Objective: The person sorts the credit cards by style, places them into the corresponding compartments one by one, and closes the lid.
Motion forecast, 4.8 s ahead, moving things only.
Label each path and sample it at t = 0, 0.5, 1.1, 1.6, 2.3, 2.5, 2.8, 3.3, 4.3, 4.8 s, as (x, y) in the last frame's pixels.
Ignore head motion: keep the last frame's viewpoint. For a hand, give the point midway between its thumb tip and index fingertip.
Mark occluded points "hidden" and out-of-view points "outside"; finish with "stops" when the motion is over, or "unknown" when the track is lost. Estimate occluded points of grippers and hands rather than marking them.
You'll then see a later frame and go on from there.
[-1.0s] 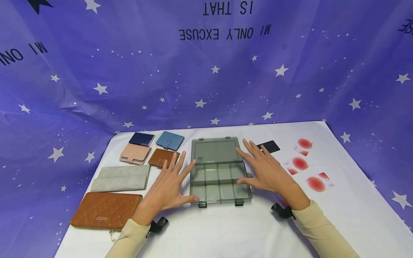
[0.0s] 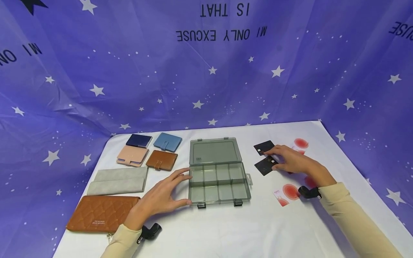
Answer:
black credit card: (265, 166) (269, 164) (249, 153) (214, 169) (203, 176) stops
right hand: (268, 162) (274, 164) (256, 150) (219, 166) (211, 173) (211, 173) (214, 171) (253, 144) (270, 153) (272, 148)

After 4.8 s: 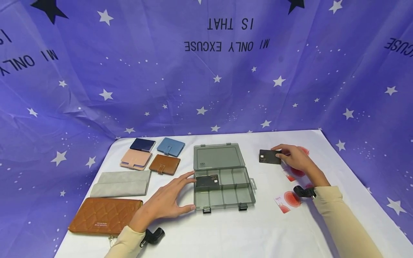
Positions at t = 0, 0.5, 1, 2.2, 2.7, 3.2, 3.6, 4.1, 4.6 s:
black credit card: (270, 157) (250, 158) (224, 173) (206, 180) stops
right hand: (274, 154) (256, 156) (230, 172) (214, 179) (228, 174) (279, 152) (294, 147) (306, 155) (306, 155)

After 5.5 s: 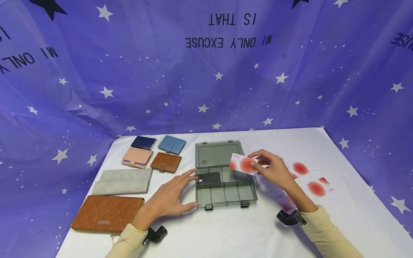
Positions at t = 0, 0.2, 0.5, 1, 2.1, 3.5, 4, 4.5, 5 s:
red and white credit card: (243, 164) (232, 176) (220, 190) (212, 195) (209, 195) stops
red and white credit card: (299, 169) (299, 169) (299, 169) (299, 169) (299, 169) (301, 169) (276, 163) (234, 181) (217, 195)
right hand: (249, 162) (237, 173) (224, 187) (217, 193) (259, 173) (304, 170) (280, 161) (237, 179) (220, 193)

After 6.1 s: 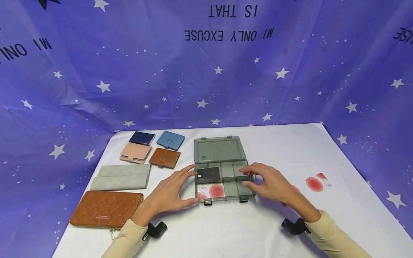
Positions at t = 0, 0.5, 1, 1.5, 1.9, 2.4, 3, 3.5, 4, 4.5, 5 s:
red and white credit card: (318, 183) (318, 183) (319, 183) (323, 183) (310, 172) (263, 169) (224, 189) (212, 190) stops
right hand: (241, 180) (295, 171) (320, 180) (327, 185) (317, 169) (269, 166) (228, 185) (221, 187) (222, 188) (268, 174) (288, 183)

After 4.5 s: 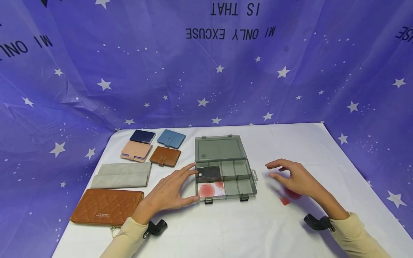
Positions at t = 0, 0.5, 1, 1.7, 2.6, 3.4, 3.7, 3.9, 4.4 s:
red and white credit card: (289, 196) (289, 196) (288, 195) (278, 172) (213, 189) stops
left hand: (197, 185) (197, 185) (197, 185) (197, 185) (198, 184) (197, 172) (191, 141) (189, 140) (187, 140)
right hand: (269, 173) (289, 182) (294, 196) (286, 171) (220, 186) (217, 184) (231, 148) (241, 139) (248, 138)

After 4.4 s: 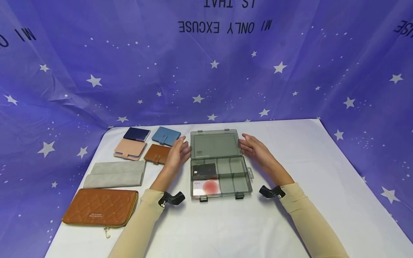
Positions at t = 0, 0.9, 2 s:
translucent gray organizer box lid: (216, 144) (222, 167) (221, 174)
left hand: (182, 138) (199, 173) (205, 191)
right hand: (244, 135) (247, 176) (238, 194)

